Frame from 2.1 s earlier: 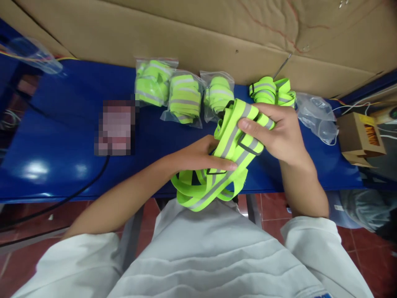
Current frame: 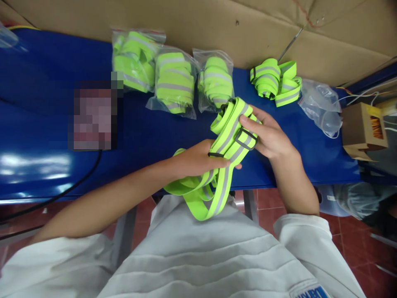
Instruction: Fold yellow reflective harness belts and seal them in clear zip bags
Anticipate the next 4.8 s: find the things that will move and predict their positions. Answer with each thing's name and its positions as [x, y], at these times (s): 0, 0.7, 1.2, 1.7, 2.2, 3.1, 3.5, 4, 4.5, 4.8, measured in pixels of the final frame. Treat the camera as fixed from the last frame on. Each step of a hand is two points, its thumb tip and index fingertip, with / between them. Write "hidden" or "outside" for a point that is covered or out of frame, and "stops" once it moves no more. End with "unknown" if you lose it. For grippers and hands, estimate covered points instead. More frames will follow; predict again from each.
yellow reflective harness belt: [226, 145] [225, 149] [224, 144] [274, 119] [258, 124] [237, 137] [239, 137] [239, 134] [226, 141] [223, 139]
left hand: [236, 167]/[235, 165] [236, 163]/[237, 166] [237, 167]/[233, 169] [229, 199]/[242, 195] [234, 139]/[242, 103] [241, 170]/[243, 160] [243, 172]/[242, 160] [240, 170]/[235, 145] [233, 161]/[230, 154] [233, 160]/[224, 157]
right hand: [238, 117]/[232, 114] [227, 119]/[216, 125] [221, 163]/[215, 126] [299, 100]/[268, 101] [260, 127]/[263, 93] [249, 110]/[236, 114] [251, 113]/[239, 112] [252, 111]/[242, 117] [236, 119]/[228, 110] [215, 167]/[215, 110]

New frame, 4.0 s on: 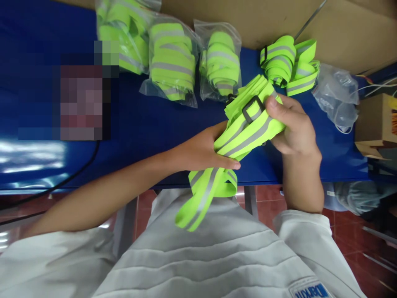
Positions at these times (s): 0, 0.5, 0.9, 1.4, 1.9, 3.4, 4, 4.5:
yellow reflective harness belt: [247, 126] [230, 133] [228, 131] [229, 132] [256, 104] [236, 109] [225, 106] [230, 117]
clear zip bag: [336, 89] [336, 89] [336, 89] [336, 89] [336, 89] [336, 89] [336, 89] outside
left hand: [245, 167]/[241, 138] [238, 156]/[234, 148] [238, 155]/[227, 151] [241, 159]/[233, 152] [243, 163]/[230, 168] [241, 131]/[231, 107] [232, 107]/[224, 88] [233, 125]/[232, 98]
right hand: [265, 98]/[251, 105] [244, 108]/[235, 96] [218, 162]/[220, 95] [219, 152]/[223, 103] [262, 100]/[258, 86] [248, 108]/[236, 99] [305, 71]/[306, 63] outside

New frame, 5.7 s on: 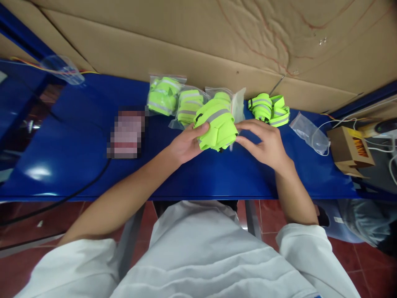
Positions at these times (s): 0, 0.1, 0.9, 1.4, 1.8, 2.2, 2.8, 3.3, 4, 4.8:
yellow reflective harness belt: [216, 123] [218, 125] [223, 139] [218, 138] [217, 126] [218, 128] [212, 128] [211, 126] [216, 124] [212, 139]
clear zip bag: [238, 108] [247, 110] [244, 105] [239, 101] [225, 84] [223, 94] [234, 100] [233, 102] [237, 98] [230, 104]
left hand: [211, 123]/[220, 122] [211, 123]/[220, 125] [229, 145]/[227, 129] [227, 143]/[221, 125] [224, 128]/[215, 113] [222, 125]/[209, 118] [215, 119]/[212, 117] [212, 119]/[206, 114] [218, 127]/[210, 110] [216, 146]/[216, 111]
right hand: [234, 143]/[232, 129] [230, 144]/[230, 130] [241, 130]/[238, 130] [232, 140]/[226, 137] [239, 133]/[238, 126] [237, 135]/[238, 128] [231, 140]/[229, 142] [228, 144]/[228, 144] [229, 147]/[234, 142] [242, 133]/[239, 130]

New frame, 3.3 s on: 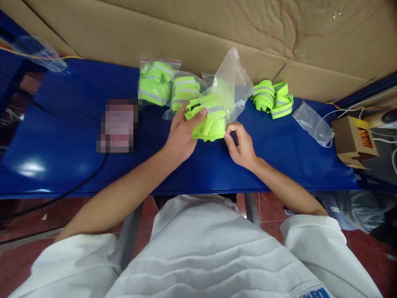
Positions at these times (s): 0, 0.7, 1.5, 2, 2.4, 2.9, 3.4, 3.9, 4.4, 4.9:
yellow reflective harness belt: [208, 117] [213, 115] [209, 131] [210, 126] [213, 138] [216, 128] [214, 125] [222, 121] [220, 122] [223, 114]
clear zip bag: [231, 87] [237, 80] [227, 90] [237, 86] [224, 93] [231, 88] [218, 96] [223, 97] [221, 100] [221, 103]
left hand: [208, 108]/[202, 103] [215, 117]/[206, 99] [214, 138]/[213, 100] [216, 135]/[209, 107] [221, 147]/[212, 119] [221, 129]/[206, 112] [223, 126]/[202, 102] [217, 115]/[210, 106] [214, 117]/[208, 119] [219, 131]/[221, 129]
right hand: [226, 136]/[226, 136] [227, 139]/[233, 134] [241, 124]/[238, 121] [243, 126]/[234, 122] [234, 135]/[225, 129] [239, 129]/[232, 122] [210, 151]/[226, 116] [222, 139]/[222, 117] [224, 140]/[213, 122] [230, 129]/[227, 107]

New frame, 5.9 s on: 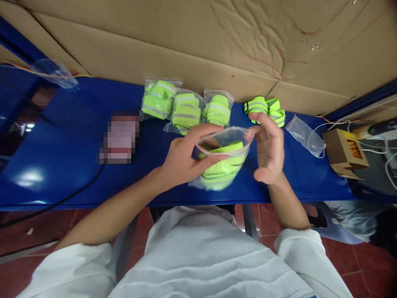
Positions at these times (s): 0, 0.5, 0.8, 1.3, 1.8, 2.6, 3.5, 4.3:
yellow reflective harness belt: [221, 164] [207, 169] [205, 165] [206, 167] [208, 170] [209, 172] [208, 175] [211, 172]
clear zip bag: [222, 158] [206, 164] [204, 161] [205, 162] [206, 164] [207, 168] [205, 172] [209, 167]
left hand: [226, 157]/[223, 129] [206, 133]/[211, 139] [200, 127]/[206, 135] [202, 129]/[209, 137] [207, 132]/[213, 141] [216, 144]/[215, 144] [215, 146]/[216, 146] [208, 137]/[214, 144]
right hand: [252, 174]/[247, 122] [231, 145]/[234, 140] [229, 138]/[232, 143] [225, 142]/[228, 145] [223, 144]/[224, 146] [219, 147]/[222, 147] [216, 148]/[217, 149] [227, 150]/[229, 148]

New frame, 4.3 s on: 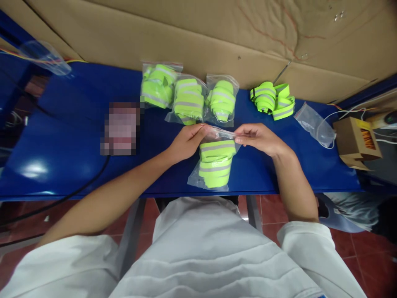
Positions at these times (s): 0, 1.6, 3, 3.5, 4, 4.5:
yellow reflective harness belt: [216, 163] [204, 140] [215, 81] stops
clear zip bag: [214, 158] [206, 134] [212, 87] stops
yellow reflective harness belt: [272, 100] [272, 100] [272, 100] [272, 100] [272, 100] [289, 102]
clear zip bag: [315, 124] [315, 124] [315, 124] [307, 115] [249, 150] [249, 150]
left hand: [213, 127]/[218, 134] [171, 92]/[189, 83] [216, 145]/[225, 118] [222, 146]/[225, 141] [221, 137]/[215, 139] [221, 139]/[216, 142]
right hand: [233, 140]/[235, 138] [223, 144]/[219, 135] [255, 104]/[261, 89] [296, 132]/[295, 122] [272, 106]/[277, 93] [319, 96]/[317, 90]

